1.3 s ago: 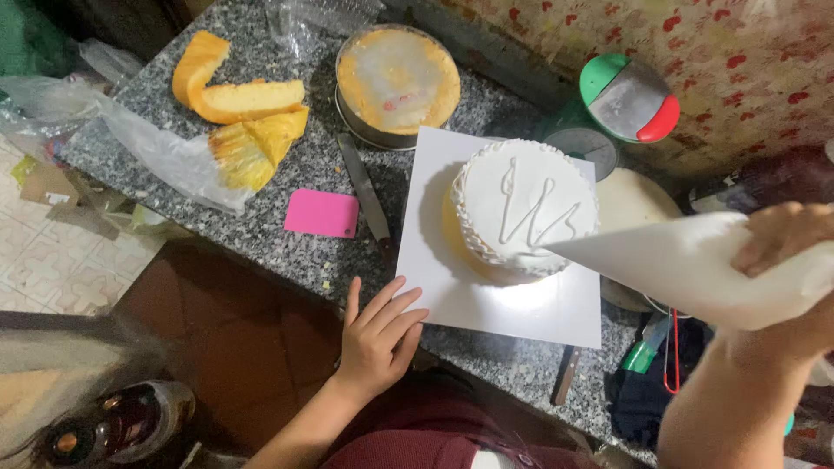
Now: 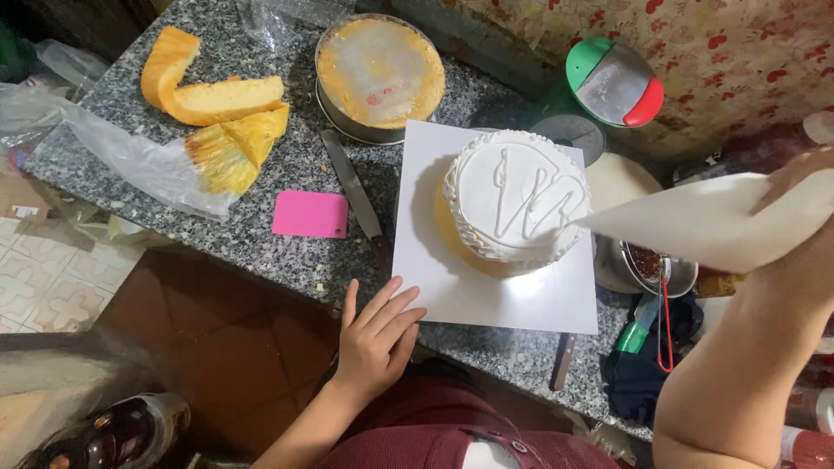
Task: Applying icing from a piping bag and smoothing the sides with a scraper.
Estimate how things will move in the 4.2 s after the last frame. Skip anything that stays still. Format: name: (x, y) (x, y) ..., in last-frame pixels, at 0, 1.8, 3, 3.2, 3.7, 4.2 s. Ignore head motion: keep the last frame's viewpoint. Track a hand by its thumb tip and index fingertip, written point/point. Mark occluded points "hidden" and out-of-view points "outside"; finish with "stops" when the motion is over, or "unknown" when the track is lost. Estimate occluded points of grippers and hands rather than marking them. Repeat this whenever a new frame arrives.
piping bag of white icing: (723, 221) (415, 167) (265, 152) (231, 126) (243, 166) (243, 166)
left hand: (416, 325)/(422, 313) (390, 237)/(342, 155) (318, 118)/(311, 67) (285, 46)/outside (214, 50)/(227, 28) (232, 95)/(248, 78)
right hand: (833, 166)/(787, 176) (459, 170)/(459, 65) (287, 124)/(268, 85) (194, 3)/outside outside outside

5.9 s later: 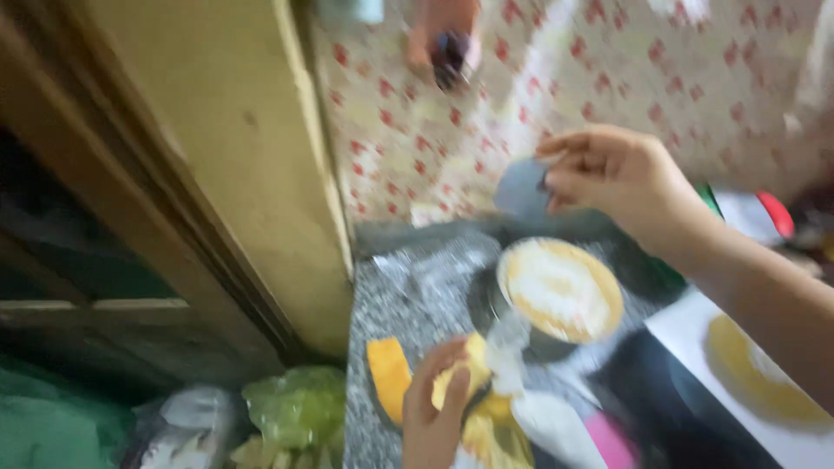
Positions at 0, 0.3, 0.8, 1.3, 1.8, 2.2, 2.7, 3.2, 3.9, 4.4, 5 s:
small blue plastic scraper: (524, 189) (608, 408) outside outside outside outside outside outside outside outside outside
white iced cake on square white board: (769, 371) (769, 371) (769, 371) (738, 319) (754, 329) (757, 326) (763, 322) (768, 327) stops
left hand: (465, 378)/(466, 348) (589, 435)/(587, 408) (747, 450)/(726, 427) (751, 448)/(772, 432) outside outside outside outside outside outside outside
right hand: (557, 181)/(542, 157) (639, 413)/(625, 391) outside outside outside outside outside outside outside outside outside

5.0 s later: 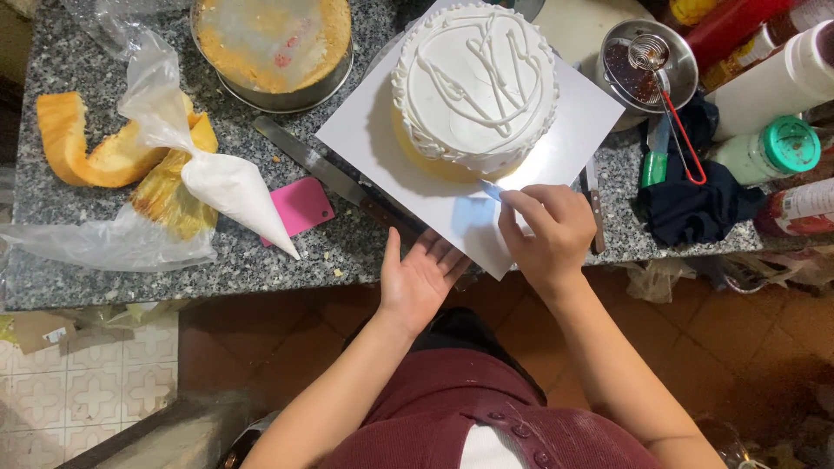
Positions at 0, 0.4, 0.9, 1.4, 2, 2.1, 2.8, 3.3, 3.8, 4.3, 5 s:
small blue plastic scraper: (491, 190) (509, 182) (493, 179) (496, 174) (472, 171) (476, 167) (526, 154) (506, 162) (497, 157) (535, 153) (483, 175)
left hand: (388, 227)/(437, 226) (388, 227)/(437, 225) (382, 227)/(429, 225) (375, 225)/(421, 223) (388, 227)/(441, 228) (387, 227)/(439, 227) (352, 228)/(400, 216) (351, 223)/(398, 211) (352, 219)/(393, 210) (342, 223)/(392, 215) (379, 222)/(427, 217)
right hand: (513, 193)/(502, 192) (531, 185)/(518, 184) (508, 184)/(507, 177) (512, 178)/(515, 175) (482, 184)/(487, 181) (492, 182)/(492, 178) (541, 166)/(541, 160) (521, 173)/(524, 165) (512, 169)/(515, 159) (546, 165)/(551, 161) (497, 183)/(500, 182)

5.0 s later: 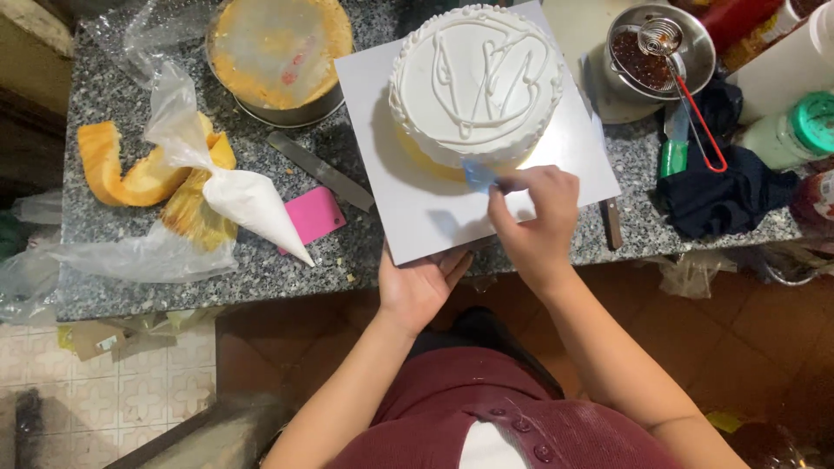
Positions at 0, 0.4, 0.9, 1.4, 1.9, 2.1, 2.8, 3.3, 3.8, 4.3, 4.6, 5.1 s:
small blue plastic scraper: (478, 176) (485, 159) (494, 164) (492, 167) (513, 165) (508, 165) (525, 152) (513, 158) (530, 154) (534, 156) (486, 169) (487, 165)
left hand: (385, 226)/(433, 220) (384, 227)/(429, 221) (376, 230)/(416, 220) (358, 229)/(404, 223) (348, 230)/(400, 221) (351, 230)/(403, 223) (355, 225)/(408, 218) (358, 227)/(412, 218) (367, 229)/(422, 224) (359, 229)/(412, 221) (366, 233)/(418, 226) (358, 232)/(410, 226)
right hand: (493, 183)/(495, 182) (496, 167)/(501, 158) (505, 174)/(511, 172) (506, 174)/(509, 171) (532, 171)/(533, 168) (522, 173)/(523, 170) (542, 162)/(544, 156) (531, 168)/(531, 162) (543, 166)/(546, 160) (547, 166)/(549, 161) (501, 179)/(504, 172) (499, 171)/(502, 164)

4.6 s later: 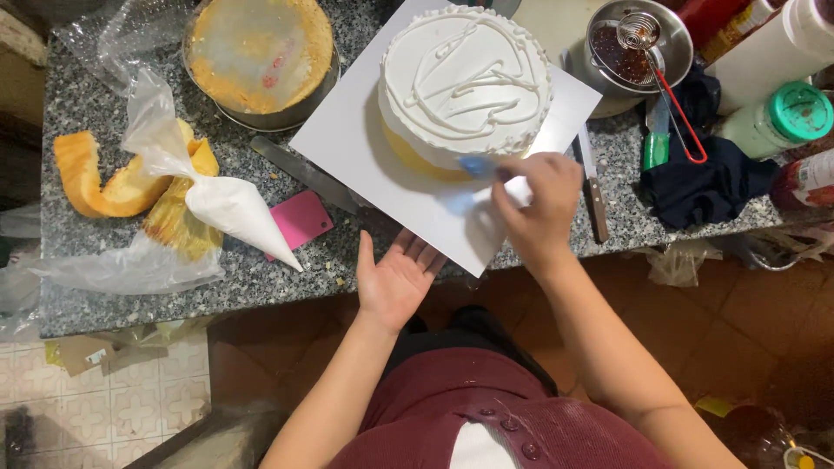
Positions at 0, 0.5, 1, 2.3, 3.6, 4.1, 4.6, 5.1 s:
small blue plastic scraper: (477, 165) (478, 161) (504, 159) (508, 168) (490, 189) (498, 196) (514, 176) (530, 163)
left hand: (359, 233)/(412, 225) (351, 232)/(404, 225) (354, 232)/(403, 221) (349, 230)/(393, 218) stops
right hand: (493, 175)/(496, 168) (490, 167)/(492, 160) (526, 165)/(525, 163) (528, 174)/(526, 173) (513, 192)/(502, 199) (520, 198)/(509, 204) (534, 183)/(531, 184) (548, 170)/(548, 166)

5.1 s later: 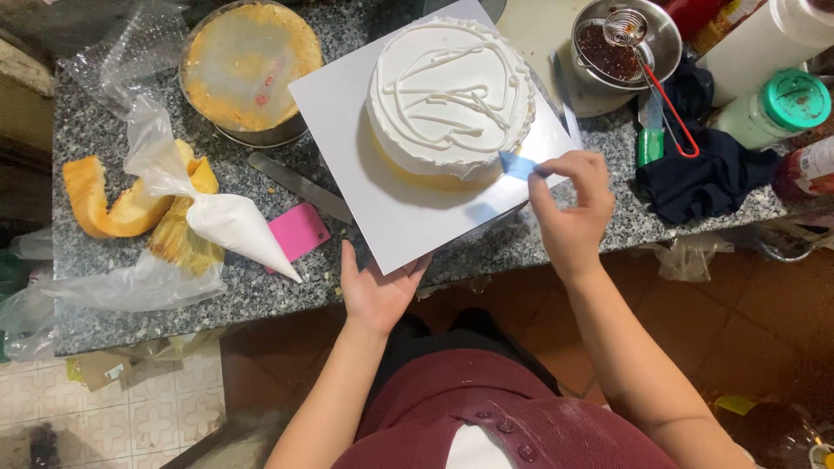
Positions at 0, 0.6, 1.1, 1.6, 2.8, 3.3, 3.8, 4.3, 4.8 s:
small blue plastic scraper: (517, 165) (471, 178) (504, 170) (501, 180) (490, 190) (480, 181) (468, 192) (478, 197) (477, 186)
left hand: (342, 237)/(386, 225) (345, 236)/(386, 223) (339, 239)/(377, 229) (355, 239)/(391, 231) (361, 233)/(397, 226) stops
right hand: (535, 171)/(534, 167) (490, 188)/(495, 181) (516, 175)/(522, 172) (513, 188)/(518, 185) (504, 200)/(507, 196) (499, 187)/(496, 191) (489, 192)/(482, 199) (500, 199)/(490, 204) (499, 190)/(489, 195)

